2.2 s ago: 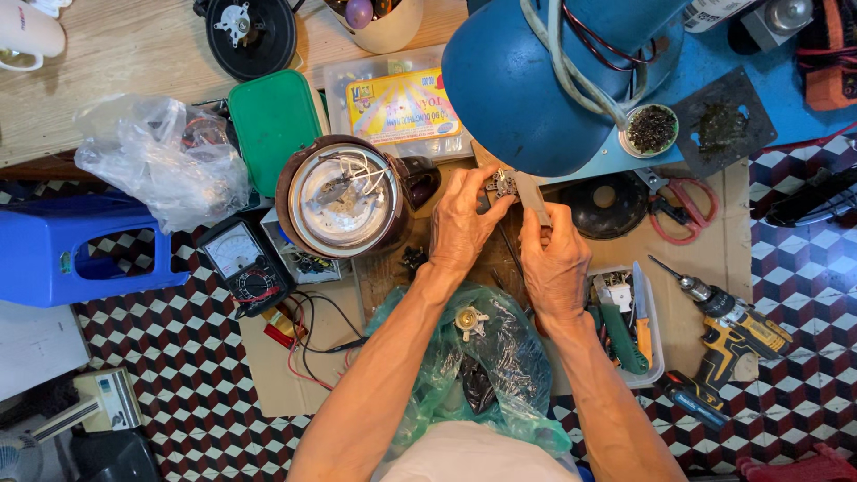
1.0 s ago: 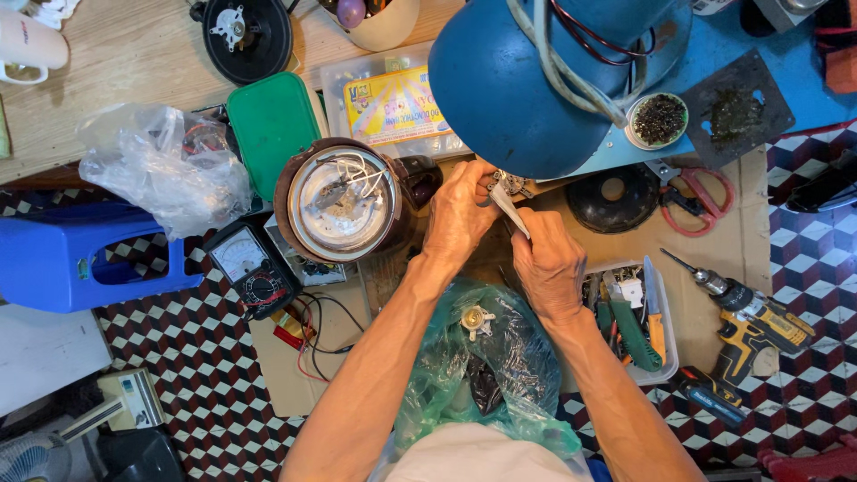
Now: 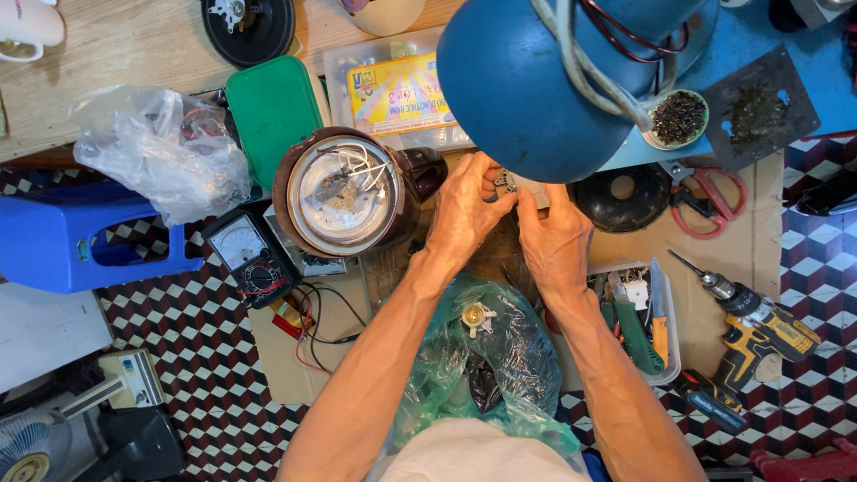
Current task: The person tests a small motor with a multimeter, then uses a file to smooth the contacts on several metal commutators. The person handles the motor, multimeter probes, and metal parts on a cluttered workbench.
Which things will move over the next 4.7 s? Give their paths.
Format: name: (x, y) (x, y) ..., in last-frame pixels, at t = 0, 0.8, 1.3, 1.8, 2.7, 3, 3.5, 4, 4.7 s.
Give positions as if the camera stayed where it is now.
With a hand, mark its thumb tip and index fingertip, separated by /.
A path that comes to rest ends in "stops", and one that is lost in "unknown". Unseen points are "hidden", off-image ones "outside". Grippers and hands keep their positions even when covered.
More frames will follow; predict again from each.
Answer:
flat metal file: (537, 197) (529, 195) (522, 207) (521, 211) (518, 207) (517, 204) (521, 207) (521, 204) (596, 320)
black and metal kettle thermostat coupler: (509, 182) (513, 181) (512, 180) (514, 183) hidden hidden (499, 187) (486, 227) (472, 270)
left hand: (515, 198)/(508, 154) (516, 200)/(505, 163) (513, 197)/(507, 162) (515, 196)/(509, 160) (520, 196)/(512, 158) (517, 194)/(507, 160) (514, 191)/(505, 156) (511, 193)/(502, 158) (481, 281)/(462, 253)
right hand: (525, 191)/(536, 167) (526, 204)/(534, 197) (530, 213)/(526, 199) (529, 221)/(528, 209) (527, 212)/(520, 186) (529, 213)/(520, 184) (530, 212)/(521, 191) (529, 208)/(525, 190) (595, 330)/(597, 306)

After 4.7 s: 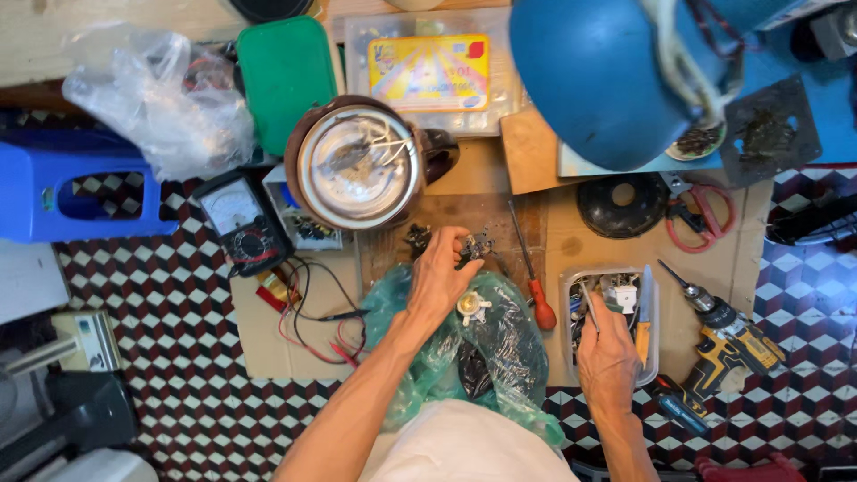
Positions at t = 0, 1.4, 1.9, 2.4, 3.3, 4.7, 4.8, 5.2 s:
black and metal kettle thermostat coupler: (474, 246) (452, 267) (452, 267) (452, 267) (335, 304) (245, 377) (245, 379) (235, 399)
left hand: (480, 260)/(463, 230) (423, 343)/(398, 293) (450, 339)/(454, 329) (464, 277)/(455, 266) (342, 318)/(330, 295) (227, 381)/(259, 374) (227, 380)/(259, 373) (227, 394)/(263, 381)
right hand: (589, 318)/(593, 294) (599, 330)/(602, 303) (587, 336)/(586, 309) (576, 358)/(614, 326) (485, 395)/(488, 364) (343, 418)/(356, 394) (334, 417)/(346, 393) (256, 440)/(243, 402)

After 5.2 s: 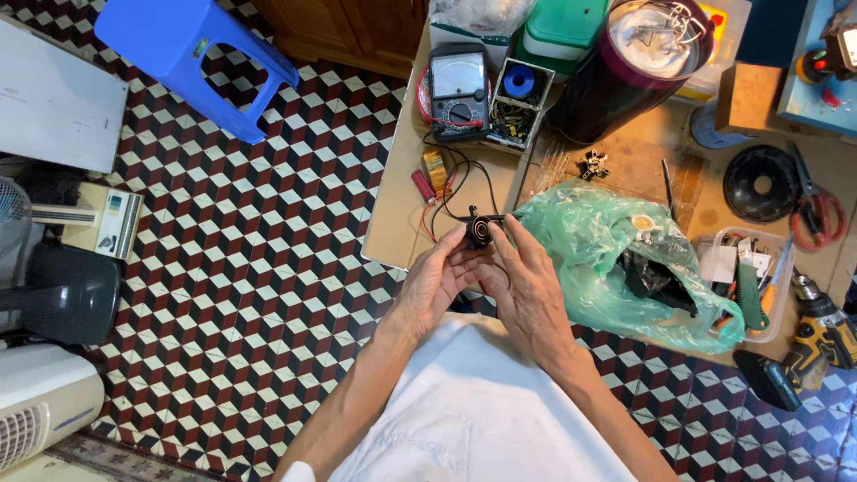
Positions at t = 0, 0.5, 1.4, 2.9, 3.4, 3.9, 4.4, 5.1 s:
black and metal kettle thermostat coupler: (479, 230) (482, 241) (579, 247) (644, 109) (644, 67) (644, 67) (625, 86) (614, 34)
dark maroon electric kettle with open base: (635, 64) (635, 64) (635, 64) (635, 64) (635, 64) (635, 64) (612, 87) (600, 35)
left hand: (455, 230)/(480, 235) (457, 236)/(477, 239) (573, 283)/(569, 229) (589, 100)/(572, 112) (556, 194)/(547, 186) (574, 98)/(545, 86) (582, 87)/(546, 64) (537, 72)/(531, 38)
right hand: (488, 276)/(495, 231) (477, 272)/(485, 229) (585, 247)/(577, 238) (659, 101)/(661, 102) (728, 165)/(730, 157) (662, 271)/(653, 266) (626, 270)/(618, 266) (601, 259)/(594, 252)

